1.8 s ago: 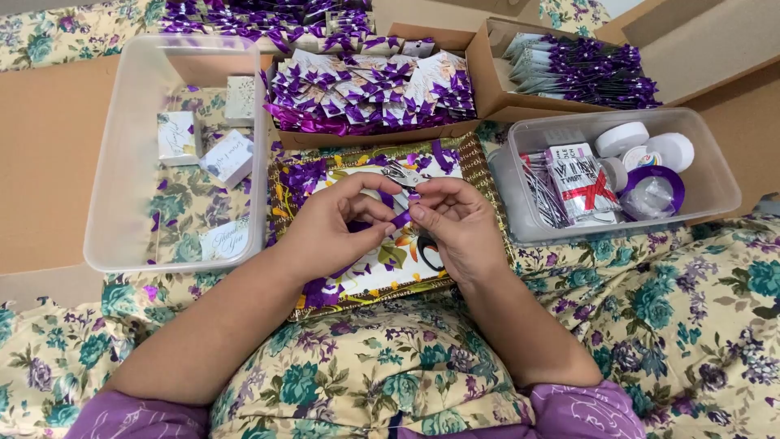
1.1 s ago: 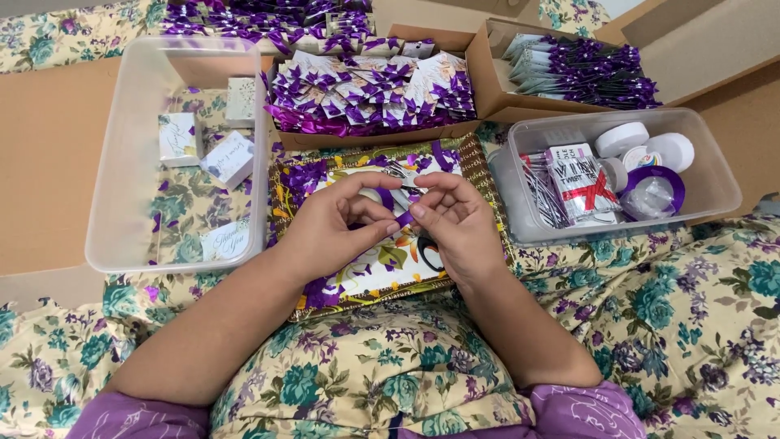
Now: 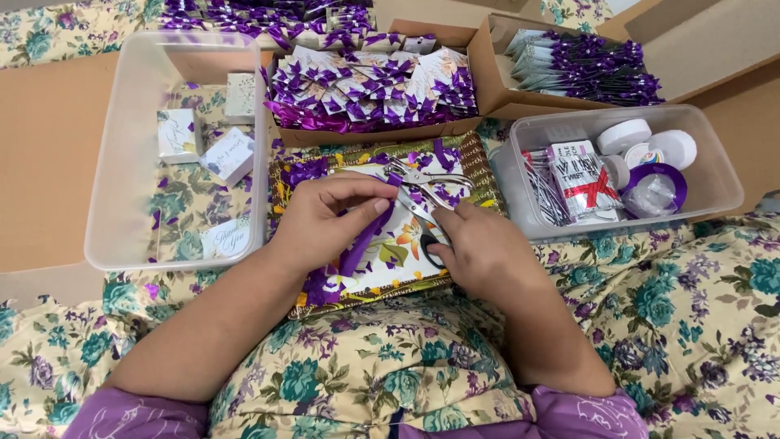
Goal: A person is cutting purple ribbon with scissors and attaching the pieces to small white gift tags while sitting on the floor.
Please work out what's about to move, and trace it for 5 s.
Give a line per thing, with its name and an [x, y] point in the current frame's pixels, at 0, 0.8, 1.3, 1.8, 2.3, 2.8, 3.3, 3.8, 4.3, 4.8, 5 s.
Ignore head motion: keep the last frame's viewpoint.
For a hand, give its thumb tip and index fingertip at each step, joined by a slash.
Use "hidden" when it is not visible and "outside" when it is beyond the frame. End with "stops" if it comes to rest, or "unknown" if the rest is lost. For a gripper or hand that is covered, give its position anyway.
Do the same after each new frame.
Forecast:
black-handled scissors: [423, 221] [437, 203] [430, 244] [425, 246] [435, 243] [421, 217] [387, 188] stops
purple ribbon piece: [368, 232] [366, 212] [380, 225] [381, 241] [381, 230] [383, 295] [383, 295] [383, 295] [368, 263] [369, 223] [387, 214]
left hand: [383, 208]/[393, 195] [364, 198]/[372, 163] [378, 227]/[395, 191] [386, 241]/[405, 206] [382, 235]/[400, 191] [383, 220]/[388, 151] [400, 260]/[415, 185] [374, 192]/[373, 161] [362, 179]/[362, 164] [372, 187]/[369, 166] [375, 193]/[370, 171]
right hand: [437, 245]/[439, 211] [445, 255]/[447, 204] [446, 287]/[425, 238] [443, 291]/[419, 242] [445, 278]/[429, 237] [436, 244]/[431, 228] [411, 204]/[407, 202] [386, 258]/[385, 223] [371, 288]/[370, 293] [377, 247]/[376, 236] [406, 216]/[408, 228]

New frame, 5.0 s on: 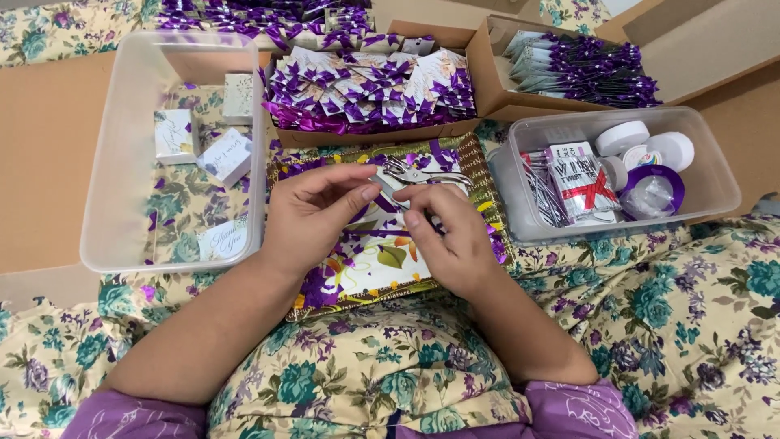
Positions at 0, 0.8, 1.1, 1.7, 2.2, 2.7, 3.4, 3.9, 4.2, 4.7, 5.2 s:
black-handled scissors: [390, 188] [390, 188] [390, 188] [390, 188] [390, 188] [411, 211] [412, 215] [410, 219] stops
purple ribbon piece: [390, 213] [397, 222] [395, 223] [393, 235] [391, 248] [392, 250] [383, 239] stops
left hand: [378, 193]/[373, 170] [391, 221]/[399, 202] [389, 218]/[396, 208] [387, 211]/[393, 208] [389, 223]/[390, 222] [384, 215]/[387, 217] [374, 199]/[379, 201] [375, 205]/[382, 204] [378, 204]/[381, 208] [376, 205]/[381, 208] [376, 210]/[380, 208]
right hand: [409, 216]/[411, 228] [413, 216]/[399, 223] [406, 226]/[401, 225] [421, 214]/[415, 210] [438, 241]/[430, 242] [433, 236]/[429, 207] [403, 264]/[410, 197] [409, 263]/[415, 201] [413, 262]/[413, 204] [423, 261]/[418, 213] [424, 259]/[419, 216]

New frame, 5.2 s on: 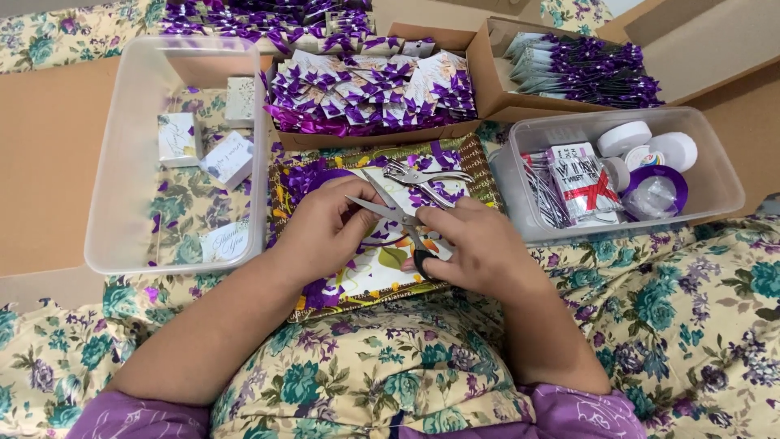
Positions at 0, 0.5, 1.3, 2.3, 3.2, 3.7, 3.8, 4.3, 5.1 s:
purple ribbon piece: [379, 239] [380, 238] [406, 229] [405, 237] [397, 216] [393, 222] stops
left hand: [375, 212]/[379, 210] [379, 209]/[383, 206] [393, 232]/[396, 223] [387, 264]/[393, 256] [390, 233]/[390, 219] [384, 232]/[384, 223] [384, 232]/[383, 224] [383, 233]/[385, 192] [386, 232]/[387, 212]
right hand: [423, 260]/[418, 217] [421, 253]/[421, 216] [425, 222]/[415, 206] [426, 215]/[419, 215] [397, 233]/[407, 225] [400, 234]/[408, 215] [401, 233]/[407, 217] [398, 234]/[402, 217] [401, 230]/[400, 220]

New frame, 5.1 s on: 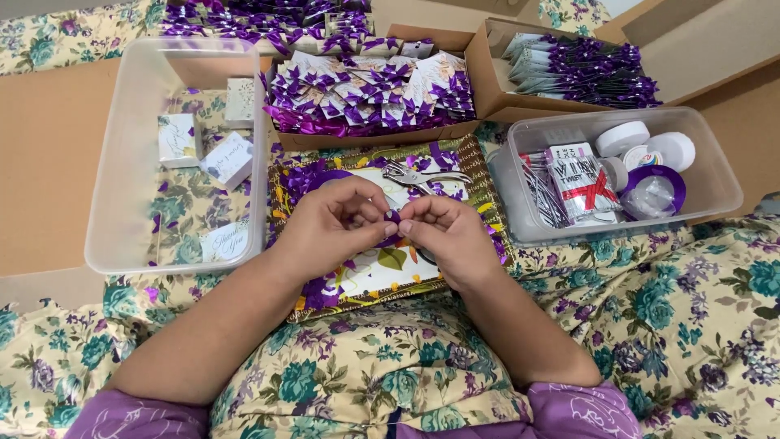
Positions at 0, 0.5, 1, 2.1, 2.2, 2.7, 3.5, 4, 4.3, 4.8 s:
silver twist tie: hidden hidden hidden hidden [543, 176] [560, 179] [427, 194] [392, 225] [395, 225] [401, 240]
right hand: [400, 228]/[400, 219] [405, 234]/[401, 225] [544, 185]/[536, 167] [550, 192]/[554, 175] [554, 192]/[554, 181] [572, 180]/[573, 174] [443, 202]/[442, 186] [400, 225]/[394, 199] [392, 234]/[388, 200] [404, 212]/[400, 203]

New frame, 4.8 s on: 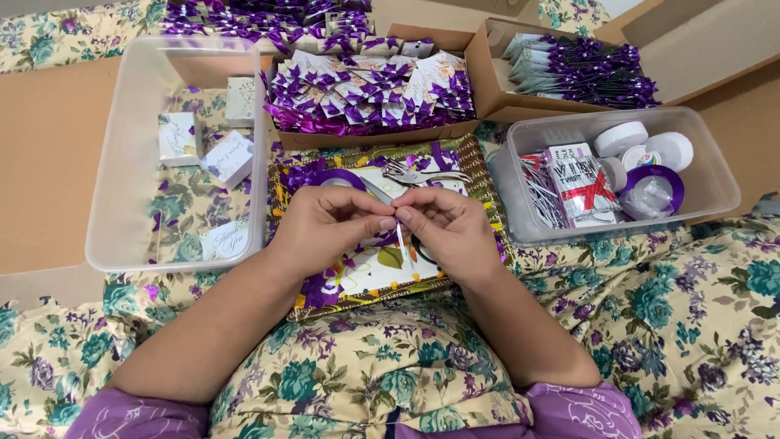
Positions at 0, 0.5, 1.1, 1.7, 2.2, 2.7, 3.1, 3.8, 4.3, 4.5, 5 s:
purple ribbon piece: [395, 216] [394, 219] [392, 218] [390, 222] [389, 225] [395, 216] [387, 212] [378, 213] [373, 207] [369, 203] [374, 196]
silver twist tie: [401, 240] [399, 239] [401, 237] [399, 239] [390, 228] [391, 210] [382, 222] [379, 226] [375, 224] [373, 222] [384, 217]
left hand: [385, 226]/[388, 211] [383, 226]/[385, 213] [384, 221]/[390, 209] [381, 223]/[382, 207] [382, 226]/[384, 209] [384, 224]/[384, 201] [378, 211]/[378, 187] [375, 211]/[374, 180] [372, 207]/[366, 175] [369, 205]/[361, 171] [364, 189]/[369, 161]
right hand: [404, 212]/[399, 204] [405, 213]/[403, 204] [408, 210]/[401, 206] [402, 224]/[401, 216] [396, 235]/[397, 219] [395, 230]/[401, 206] [392, 230]/[393, 221] [389, 238]/[389, 231] [377, 242]/[378, 234] [377, 248]/[377, 239] [388, 238]/[387, 231]

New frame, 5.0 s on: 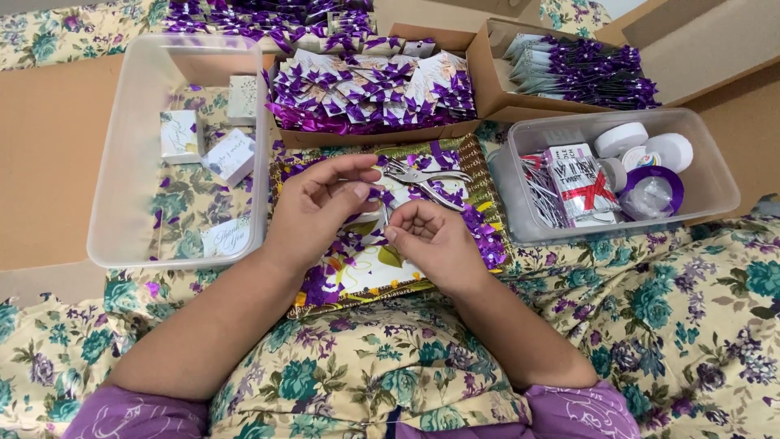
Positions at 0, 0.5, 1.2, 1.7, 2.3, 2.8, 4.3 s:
purple ribbon piece: [375, 195] [392, 208] [392, 225] [393, 224] [392, 217] [388, 216] [392, 221]
silver twist tie: [385, 216] [395, 236] [408, 248] [396, 229] [395, 217] [386, 223] [391, 217]
left hand: [366, 188]/[370, 160] [382, 217]/[385, 196] [382, 225]/[392, 214] [382, 223]/[388, 216] [379, 212]/[388, 209] [376, 211]/[382, 205] [379, 220]/[387, 218]
right hand: [389, 237]/[388, 231] [398, 220]/[393, 214] [402, 216]/[396, 220] [401, 221]/[393, 224] [402, 217]/[394, 218] [393, 230]/[388, 234] [407, 216]/[392, 215]

